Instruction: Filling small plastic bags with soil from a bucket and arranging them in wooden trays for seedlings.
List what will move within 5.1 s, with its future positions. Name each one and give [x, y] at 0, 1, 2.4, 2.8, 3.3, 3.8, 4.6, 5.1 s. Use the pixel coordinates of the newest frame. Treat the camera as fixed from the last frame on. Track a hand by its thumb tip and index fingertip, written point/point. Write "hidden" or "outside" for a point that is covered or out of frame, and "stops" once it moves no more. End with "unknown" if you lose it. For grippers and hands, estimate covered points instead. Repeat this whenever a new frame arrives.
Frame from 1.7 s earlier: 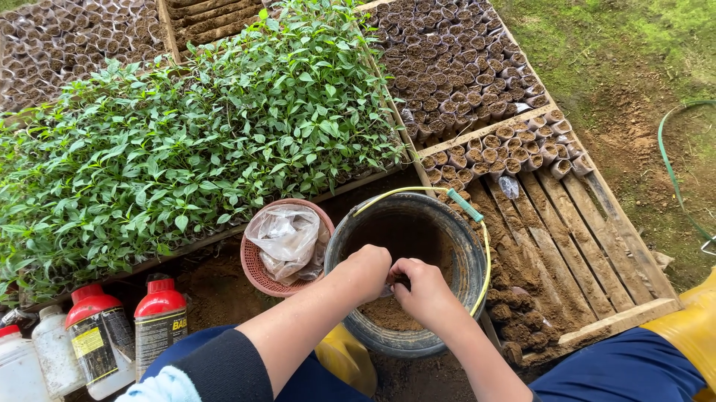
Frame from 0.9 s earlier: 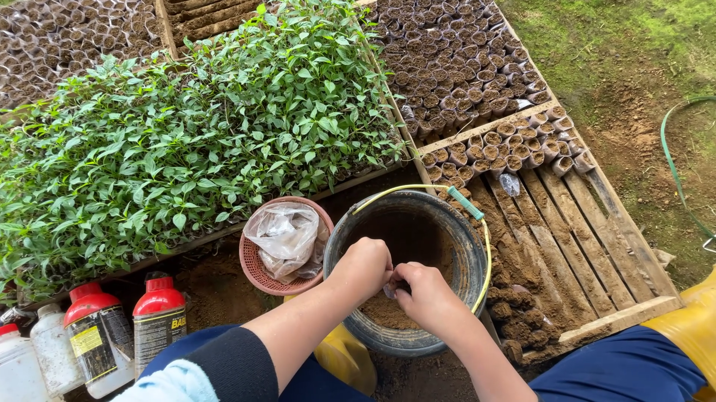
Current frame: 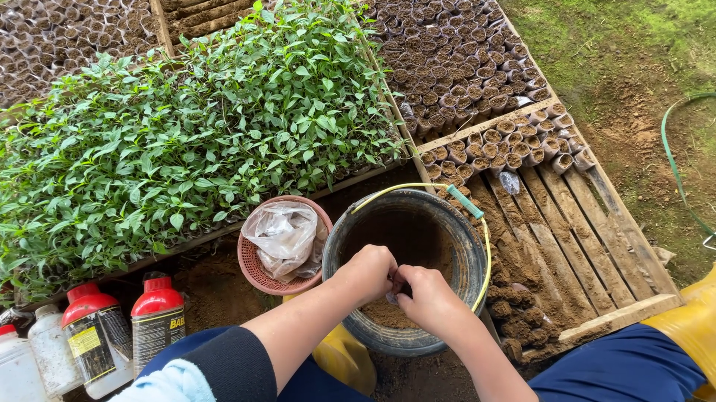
small clear plastic seedling bag: [394, 295] [391, 297] [390, 300] [388, 301] [388, 301] [396, 292] [398, 288] [396, 274]
left hand: [385, 288]/[395, 289] [385, 291]/[392, 292] [383, 293]/[389, 292] [382, 295]/[389, 295] [382, 294]/[387, 297] [383, 290]/[391, 289] [391, 292]/[400, 284] [394, 282]/[409, 279]
right hand: [405, 301]/[396, 290] [403, 302]/[395, 294] [400, 305]/[394, 293] [399, 307]/[393, 295] [399, 307]/[393, 297] [412, 286]/[410, 282] [389, 311]/[389, 300] [396, 280]/[399, 268]

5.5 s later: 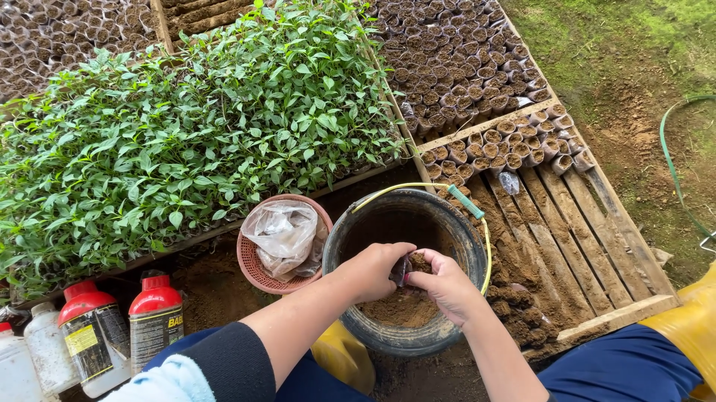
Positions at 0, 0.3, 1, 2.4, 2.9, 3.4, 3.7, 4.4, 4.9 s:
left hand: [388, 288]/[412, 250] [399, 284]/[411, 262] [392, 285]/[402, 270] [399, 295]/[410, 278] [402, 298]/[411, 277] [409, 306]/[414, 283] [414, 298]/[415, 275] [409, 297]/[417, 272] [405, 297]/[410, 276]
right hand: [403, 278]/[403, 259] [422, 271]/[419, 251] [429, 278]/[422, 271] [424, 291]/[410, 285] [426, 292]/[410, 283] [419, 282]/[418, 265] [417, 274]/[419, 252] [385, 323]/[381, 313] [430, 270]/[424, 262]

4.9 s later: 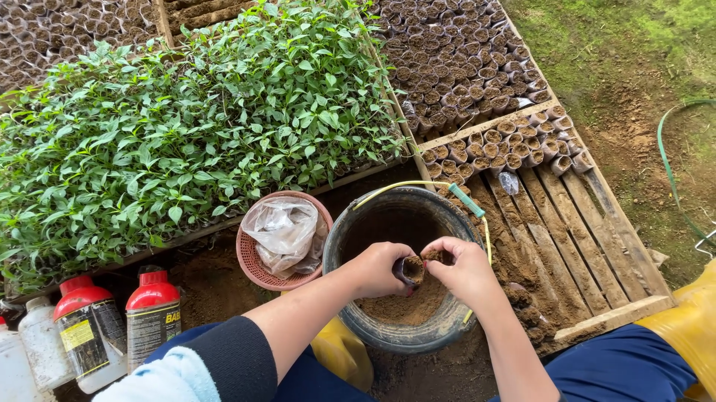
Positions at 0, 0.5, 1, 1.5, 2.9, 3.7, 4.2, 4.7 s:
small clear plastic seedling bag: [409, 269] [407, 272] [399, 267] [400, 264] [572, 303] [518, 280] stops
small clear plastic seedling bag: hidden hidden hidden hidden [342, 277] [342, 277] [342, 277] [356, 278]
left hand: [405, 294]/[411, 273] [404, 295]/[410, 273] [407, 287]/[406, 262] [406, 287]/[412, 237] [485, 388]/[483, 373] [451, 373]/[451, 354] [459, 378]/[464, 352] [371, 275]/[366, 256]
right hand: [431, 268]/[425, 260] [421, 276]/[409, 264] [436, 301]/[401, 239] [418, 285]/[402, 241] [568, 312]/[570, 288] [534, 297]/[514, 264] [552, 278]/[542, 249] [412, 294]/[399, 283]

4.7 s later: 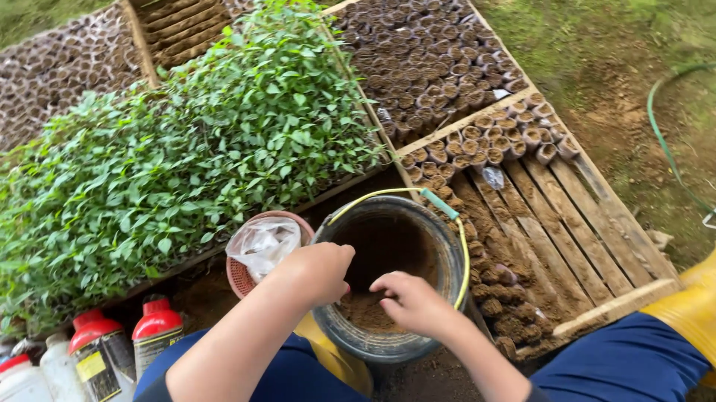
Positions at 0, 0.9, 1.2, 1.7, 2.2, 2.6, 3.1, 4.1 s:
small clear plastic seedling bag: [345, 288] [371, 288] [391, 277] [393, 271] [390, 265] [399, 237] [394, 248] [388, 259]
left hand: [340, 288]/[335, 270] [327, 275]/[349, 261] [356, 288]/[376, 269] [366, 267]/[373, 254] [359, 261]/[363, 251] [366, 238]/[373, 240] [371, 242]/[364, 246] [360, 258]/[362, 264]
right hand: [388, 302]/[376, 293] [383, 304]/[365, 288] [398, 287]/[384, 271] [394, 279]/[384, 260] [384, 267]/[384, 263] [386, 246]/[387, 234] [373, 320]/[369, 304] [410, 197]/[397, 208]

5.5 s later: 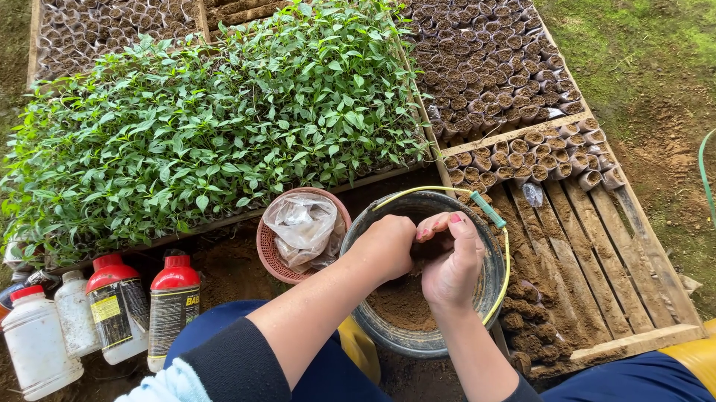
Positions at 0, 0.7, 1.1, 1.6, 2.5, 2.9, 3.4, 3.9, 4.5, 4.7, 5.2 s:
small clear plastic seedling bag: [416, 257] [421, 252] [430, 252] [430, 256] [433, 240] [439, 245] [438, 249] [435, 257] [431, 268] [439, 284] [420, 263]
left hand: [403, 253]/[405, 253] [413, 258]/[419, 244] [419, 257]/[437, 244] [401, 256]/[434, 214] [433, 258]/[435, 242] [434, 272]/[442, 250] [432, 274]/[438, 251] [425, 282]/[435, 252] [416, 285]/[427, 263] [415, 284]/[427, 274] [417, 271]/[425, 270]
right hand: [455, 217]/[437, 234] [418, 249]/[414, 239] [419, 258]/[422, 240] [431, 259]/[435, 232] [401, 288]/[403, 261] [401, 317]/[401, 302] [406, 322]/[403, 310] [409, 325]/[405, 315] [407, 321]/[402, 313] [408, 318]/[402, 310] [413, 300]/[403, 286]

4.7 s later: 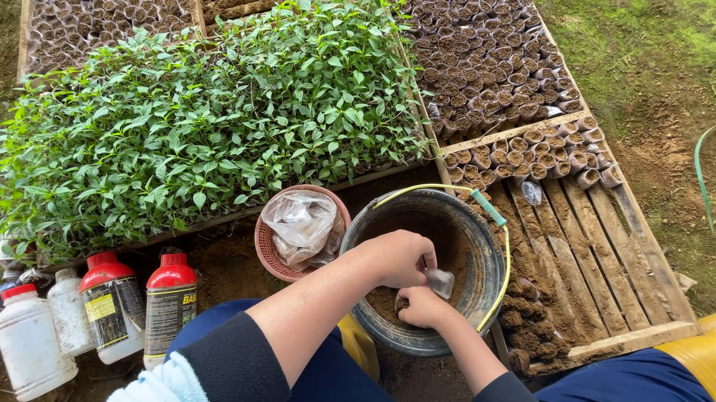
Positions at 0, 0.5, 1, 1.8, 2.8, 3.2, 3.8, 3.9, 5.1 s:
small clear plastic seedling bag: [440, 281] [421, 261] [418, 264] [413, 269] [431, 272] [436, 273] stops
left hand: [415, 282]/[428, 272] [417, 268]/[425, 267] [396, 267]/[397, 265] [391, 275]/[415, 252] [419, 287]/[422, 274] [430, 290]/[435, 272] [424, 297]/[429, 276] [423, 297]/[429, 276] [430, 300]/[444, 268]
right hand: [407, 315]/[400, 308] [412, 298]/[402, 284] [411, 292]/[406, 277] [409, 270]/[412, 262] [439, 261]/[443, 247] [436, 260]/[444, 244] [465, 238]/[460, 238] [467, 238]/[461, 241] [447, 276]/[442, 260]

